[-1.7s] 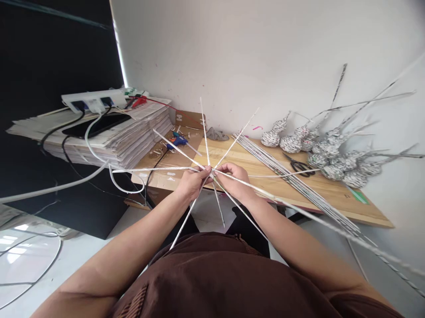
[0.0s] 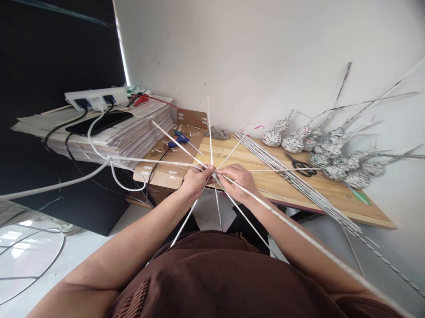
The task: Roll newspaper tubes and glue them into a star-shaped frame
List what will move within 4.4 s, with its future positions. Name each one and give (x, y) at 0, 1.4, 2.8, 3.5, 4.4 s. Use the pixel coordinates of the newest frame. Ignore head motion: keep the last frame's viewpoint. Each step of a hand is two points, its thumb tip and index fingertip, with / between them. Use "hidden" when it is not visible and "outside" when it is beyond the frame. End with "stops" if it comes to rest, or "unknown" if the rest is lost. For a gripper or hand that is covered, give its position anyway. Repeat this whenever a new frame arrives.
left hand: (218, 165)/(214, 169) (218, 163)/(210, 160) (214, 167)/(213, 166) (220, 170)/(215, 171) (221, 174)/(213, 173)
right hand: (220, 175)/(215, 175) (227, 164)/(230, 175) (220, 164)/(223, 168) (222, 170)/(221, 173) (221, 174)/(223, 176)

